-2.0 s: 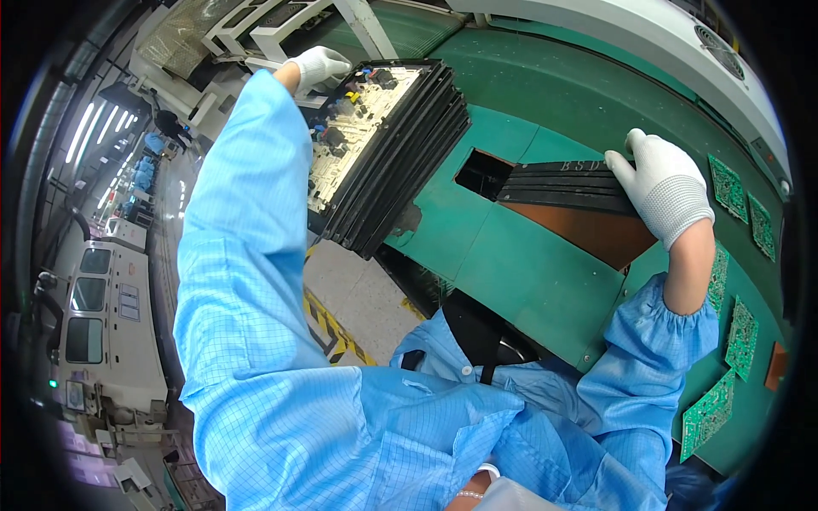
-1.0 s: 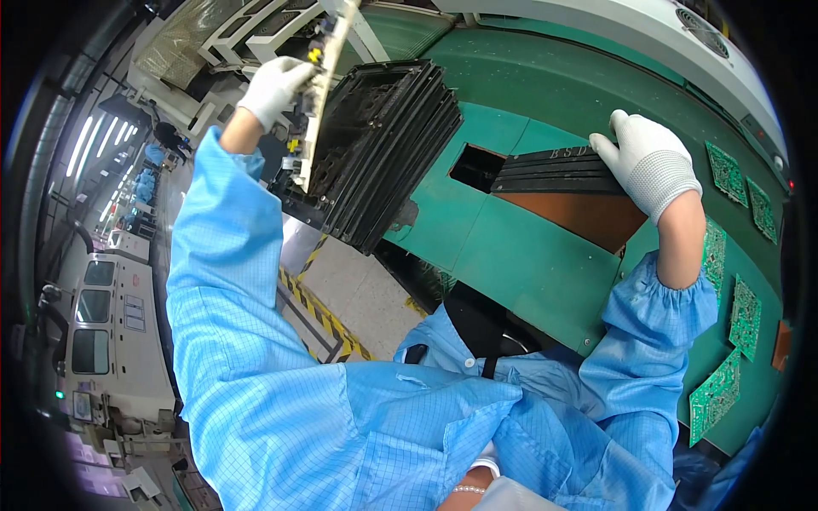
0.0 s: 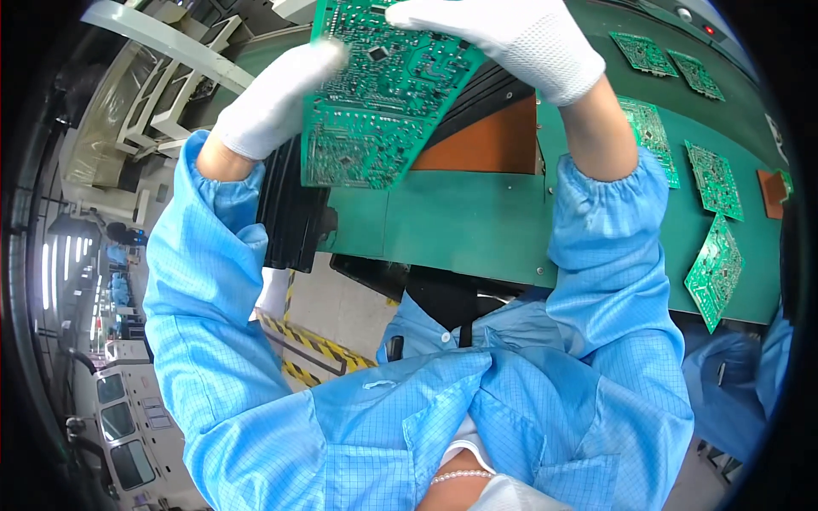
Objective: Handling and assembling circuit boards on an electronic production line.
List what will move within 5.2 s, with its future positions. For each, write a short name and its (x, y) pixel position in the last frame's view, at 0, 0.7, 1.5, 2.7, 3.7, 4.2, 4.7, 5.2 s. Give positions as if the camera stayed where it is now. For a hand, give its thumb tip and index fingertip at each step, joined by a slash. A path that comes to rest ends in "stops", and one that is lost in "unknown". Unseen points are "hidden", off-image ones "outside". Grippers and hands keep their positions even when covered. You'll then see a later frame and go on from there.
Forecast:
green circuit board: (358, 141) (377, 117) (338, 181) (387, 104) (349, 187) (349, 61) (393, 83) (395, 72)
green circuit board: (394, 57) (444, 59) (291, 85) (480, 54) (439, 160) (647, 36) (583, 32) hidden
left hand: (333, 55)/(370, 45) (408, 91)/(413, 83) (304, 141)/(302, 126) (450, 233)/(451, 213) (346, 196)/(307, 155) (327, 70)/(328, 59) (357, 89)/(365, 79) (354, 82)/(365, 66)

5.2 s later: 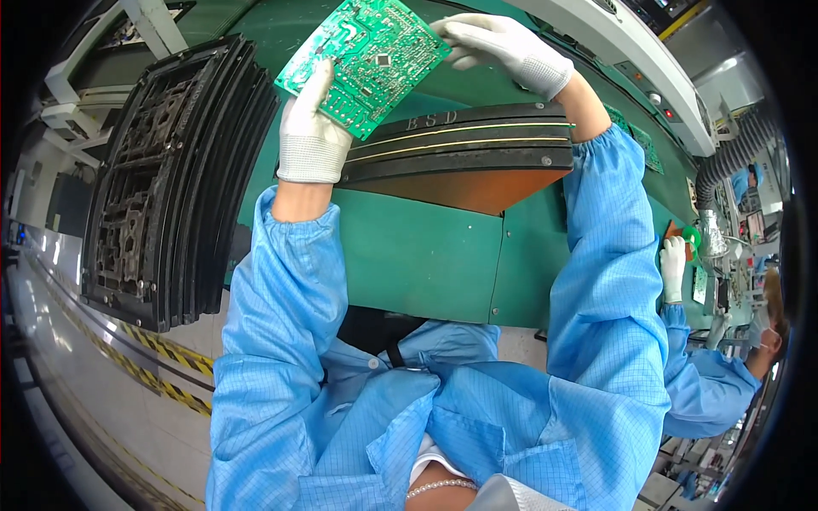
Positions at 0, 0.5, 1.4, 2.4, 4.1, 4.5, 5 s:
green circuit board: (363, 64) (373, 59) (383, 54) (396, 48) (466, 56) stops
left hand: (321, 63)/(335, 46) (327, 62)/(344, 44) (359, 87)/(365, 58) (373, 83)/(381, 54) (349, 78)/(372, 75) (420, 123)/(413, 103) (419, 133)/(417, 122)
right hand: (455, 32)/(437, 31) (455, 47)/(430, 35) (465, 32)/(440, 22) (442, 60)/(425, 65) (511, 43)/(510, 47) (506, 17)/(496, 15) (474, 122)/(483, 98)

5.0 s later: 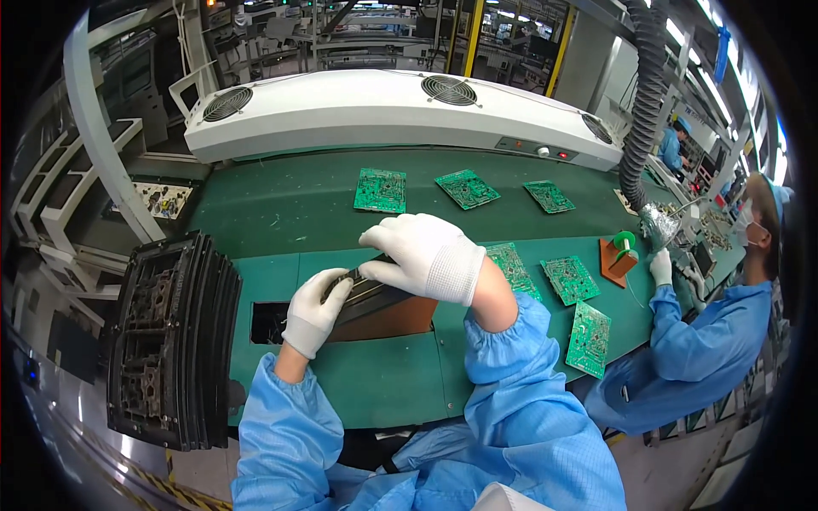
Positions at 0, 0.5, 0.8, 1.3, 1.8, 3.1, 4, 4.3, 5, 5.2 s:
right hand: (371, 271)/(376, 246) (374, 261)/(390, 248) (371, 263)/(392, 252) (371, 262)/(393, 252) (372, 262)/(392, 253) (372, 262)/(390, 251) (355, 339)/(354, 313) (498, 469)/outside (422, 478)/(390, 477) (428, 484)/(396, 483)

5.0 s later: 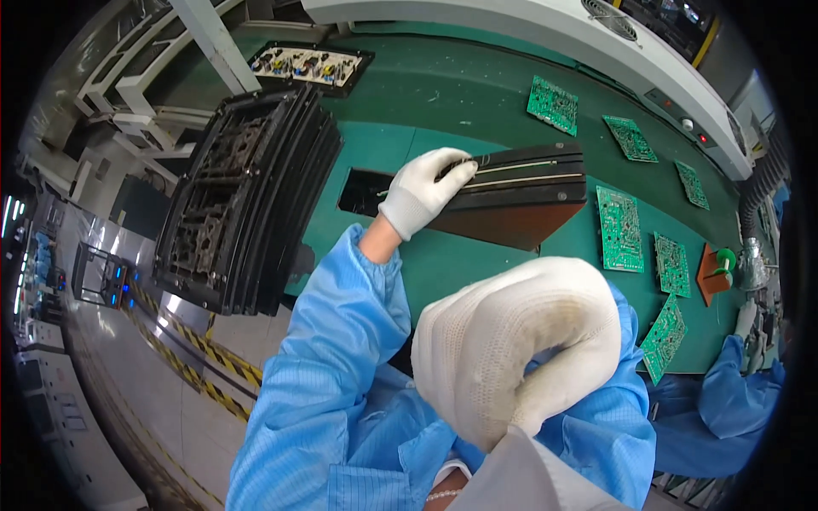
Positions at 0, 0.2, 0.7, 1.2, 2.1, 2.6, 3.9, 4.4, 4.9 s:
stack of black carrier trays: (245, 198) (245, 198) (245, 198) (245, 198) (245, 198) (245, 198) (240, 227) (238, 238) (236, 244)
left hand: (466, 170)/(463, 162) (469, 172)/(465, 164) (472, 174)/(469, 165) (470, 173)/(465, 165) (485, 194)/(474, 154) (172, 338)/(176, 328) (163, 320)/(198, 298) (175, 338)/(185, 319) (171, 335)/(180, 308)
right hand: (524, 443)/(484, 430) (524, 451)/(486, 439) (534, 479)/(492, 470) (540, 481)/(490, 474) (565, 453)/(506, 428) (537, 349)/(481, 328) (347, 105)/(351, 133) (382, 174)/(366, 156) (389, 144)/(372, 145)

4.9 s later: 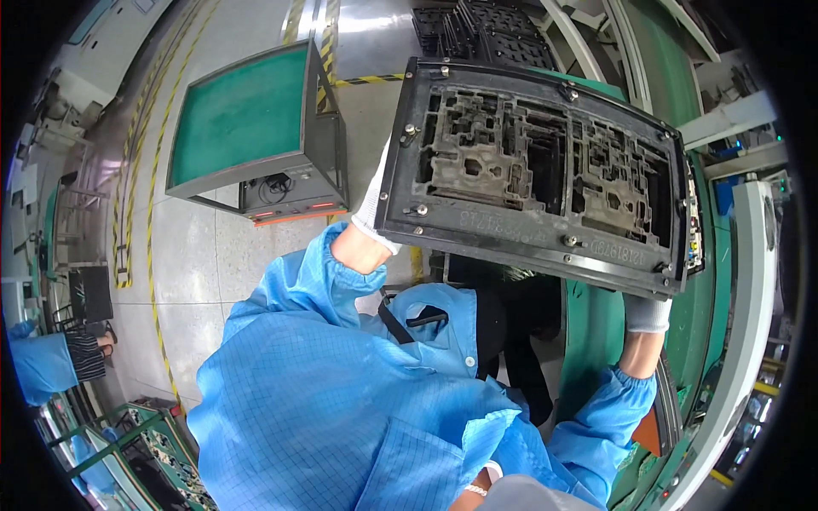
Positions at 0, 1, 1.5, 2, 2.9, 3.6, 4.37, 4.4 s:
stack of black carrier trays: (534, 176) (325, 119) (353, 118) (250, 156) stops
black tray with cream circuit panel: (694, 217) (694, 217) (694, 217) (694, 217) (694, 217) (683, 209) (679, 339) (672, 330)
left hand: (393, 138)/(427, 131) (218, 140)/(236, 128) (258, 134)/(266, 133) (349, 78)/(357, 57) (644, 136)/(642, 127) (623, 94)/(617, 95) (658, 177)/(649, 192) (643, 169)/(634, 188)
right hand: (645, 271)/(639, 250) (429, 103)/(398, 118) (410, 133)/(412, 123) (461, 264)/(476, 242) (529, 350)/(545, 332) (525, 343)/(539, 328) (540, 355)/(553, 339) (542, 355)/(556, 340)

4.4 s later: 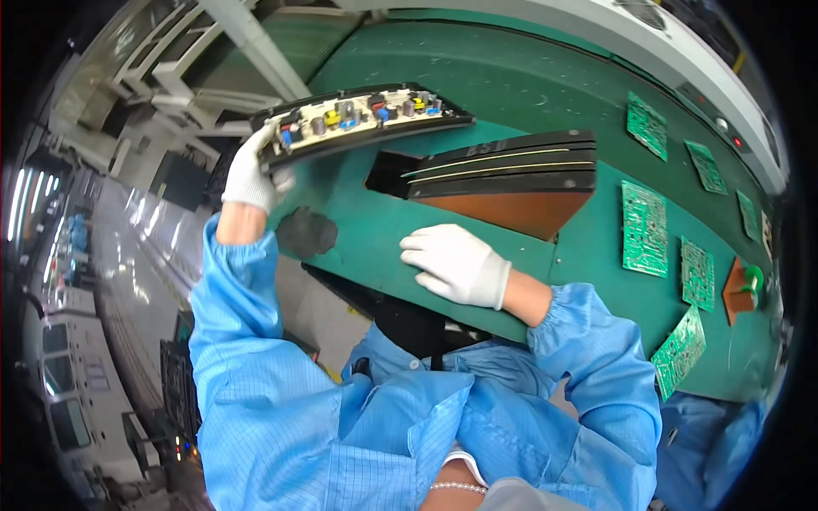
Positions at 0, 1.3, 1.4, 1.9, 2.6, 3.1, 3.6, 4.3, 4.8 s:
black tray with cream circuit panel: (362, 119) (302, 198) (303, 198) (311, 195) stops
left hand: (269, 124)/(276, 138) (304, 284)/(285, 266) (304, 283)/(287, 269) (257, 253)/(236, 247) (244, 240)/(236, 237) (268, 175)/(258, 176) (274, 174)/(264, 173) (329, 201)/(320, 185) (333, 205)/(332, 178)

